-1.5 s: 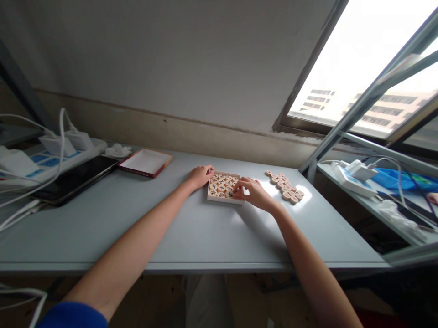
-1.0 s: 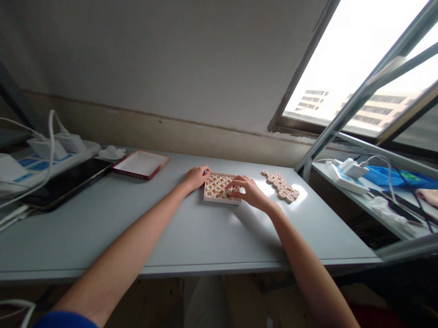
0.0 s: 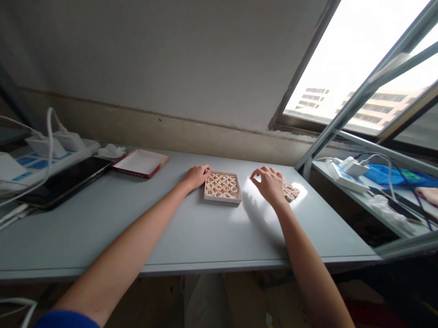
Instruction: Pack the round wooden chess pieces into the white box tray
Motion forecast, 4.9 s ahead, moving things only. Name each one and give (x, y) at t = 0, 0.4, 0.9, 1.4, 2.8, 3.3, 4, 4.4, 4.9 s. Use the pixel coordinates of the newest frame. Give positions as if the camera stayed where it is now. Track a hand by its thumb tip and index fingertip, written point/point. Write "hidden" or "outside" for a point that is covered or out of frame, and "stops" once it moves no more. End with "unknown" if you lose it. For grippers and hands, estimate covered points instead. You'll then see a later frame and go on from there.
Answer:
round wooden chess piece: hidden hidden (277, 191) (244, 184) (235, 195) stops
round wooden chess piece: hidden hidden hidden hidden (260, 171) (211, 172) stops
round wooden chess piece: hidden hidden hidden hidden hidden hidden (257, 174) (226, 171) (219, 173)
right hand: (251, 177)/(252, 179) (276, 187)/(278, 185) (277, 188)/(277, 189) (245, 186)/(242, 183) (263, 171)/(258, 172) (212, 173)/(210, 166) (260, 177)/(255, 175) (226, 172)/(223, 169) (220, 174)/(217, 169)

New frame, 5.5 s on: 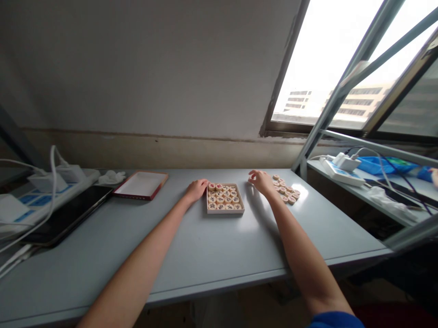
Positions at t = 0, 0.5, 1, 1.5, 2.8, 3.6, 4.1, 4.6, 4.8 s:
round wooden chess piece: (251, 180) (225, 184) stops
round wooden chess piece: (266, 188) (266, 188) (266, 188) (263, 189) (233, 187) stops
round wooden chess piece: (276, 178) (276, 178) (276, 178) (276, 178) (276, 178) (264, 180) (258, 181) (253, 183) (251, 183)
right hand: (250, 178)/(248, 175) (227, 187)/(223, 183) (228, 189)/(222, 183) (260, 190)/(263, 187) (234, 187)/(228, 180) (263, 179)/(273, 173) (256, 182)/(255, 178) (253, 182)/(253, 180) (252, 181)/(254, 182)

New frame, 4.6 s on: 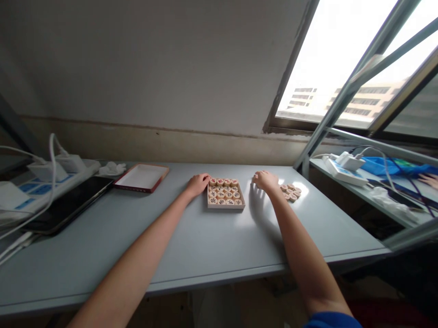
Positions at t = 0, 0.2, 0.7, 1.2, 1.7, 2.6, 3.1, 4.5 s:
round wooden chess piece: (255, 179) (252, 180) (216, 183) (212, 187) stops
round wooden chess piece: hidden hidden (260, 184) (260, 184) (246, 184) (221, 184) stops
round wooden chess piece: hidden hidden (266, 179) (266, 179) (266, 179) (266, 179) (266, 179) (249, 182)
right hand: (255, 179)/(254, 177) (254, 178)/(255, 179) (219, 185)/(219, 180) (214, 189)/(216, 184) (247, 177)/(249, 172) (222, 189)/(220, 184) (223, 189)/(221, 183) (250, 181)/(249, 181)

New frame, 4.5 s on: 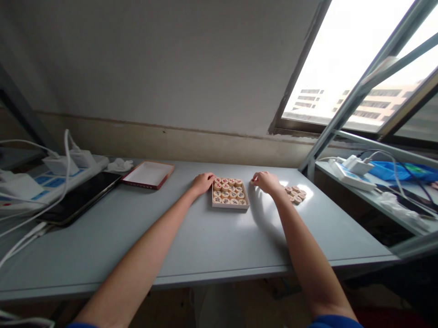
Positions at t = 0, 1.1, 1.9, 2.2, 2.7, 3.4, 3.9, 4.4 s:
round wooden chess piece: (254, 182) (246, 180) (237, 183) (235, 185) stops
round wooden chess piece: (271, 186) (271, 186) hidden hidden hidden (258, 188) (242, 186) (240, 187)
right hand: (255, 182)/(254, 181) (247, 183)/(248, 178) (237, 190)/(237, 185) (236, 192)/(236, 187) (235, 188)/(236, 188) (256, 186)/(259, 188) (242, 190)/(240, 185) (244, 187)/(244, 187)

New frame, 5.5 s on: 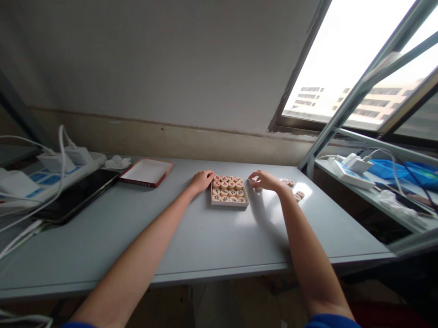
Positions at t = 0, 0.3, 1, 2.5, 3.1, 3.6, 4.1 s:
round wooden chess piece: (252, 182) (246, 177) (220, 185) (216, 189) stops
round wooden chess piece: (259, 189) (259, 189) (259, 189) (222, 187) (228, 189) (224, 191) (224, 191)
round wooden chess piece: hidden hidden (279, 184) (279, 184) (279, 184) (274, 184) (246, 185)
right hand: (252, 185)/(248, 180) (244, 178)/(244, 177) (220, 191)/(221, 189) (228, 195)/(225, 190) (233, 187)/(237, 188) (273, 182)/(273, 184) (245, 184)/(239, 182)

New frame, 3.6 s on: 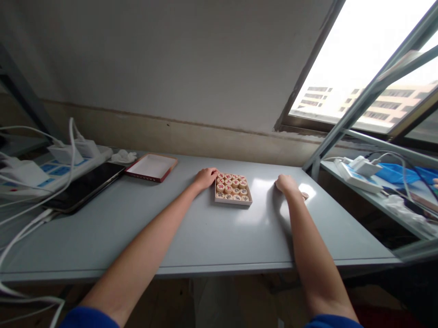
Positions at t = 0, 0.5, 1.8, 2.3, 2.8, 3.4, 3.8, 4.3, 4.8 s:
round wooden chess piece: (278, 184) (250, 184) (243, 185) (239, 186) (236, 188) stops
round wooden chess piece: hidden hidden hidden hidden (252, 184) (252, 189) (245, 188) stops
round wooden chess piece: hidden hidden hidden hidden hidden (255, 182) (255, 182) (255, 182) (240, 181)
left hand: (217, 172)/(219, 174) (217, 172)/(220, 174) (216, 186)/(210, 193) stops
right hand: (277, 182)/(277, 184) (248, 182)/(242, 180) (241, 188)/(241, 184) (237, 191)/(237, 185) (249, 182)/(248, 179) (251, 189)/(252, 186) (245, 192)/(244, 186) (255, 180)/(253, 173) (241, 185)/(239, 177)

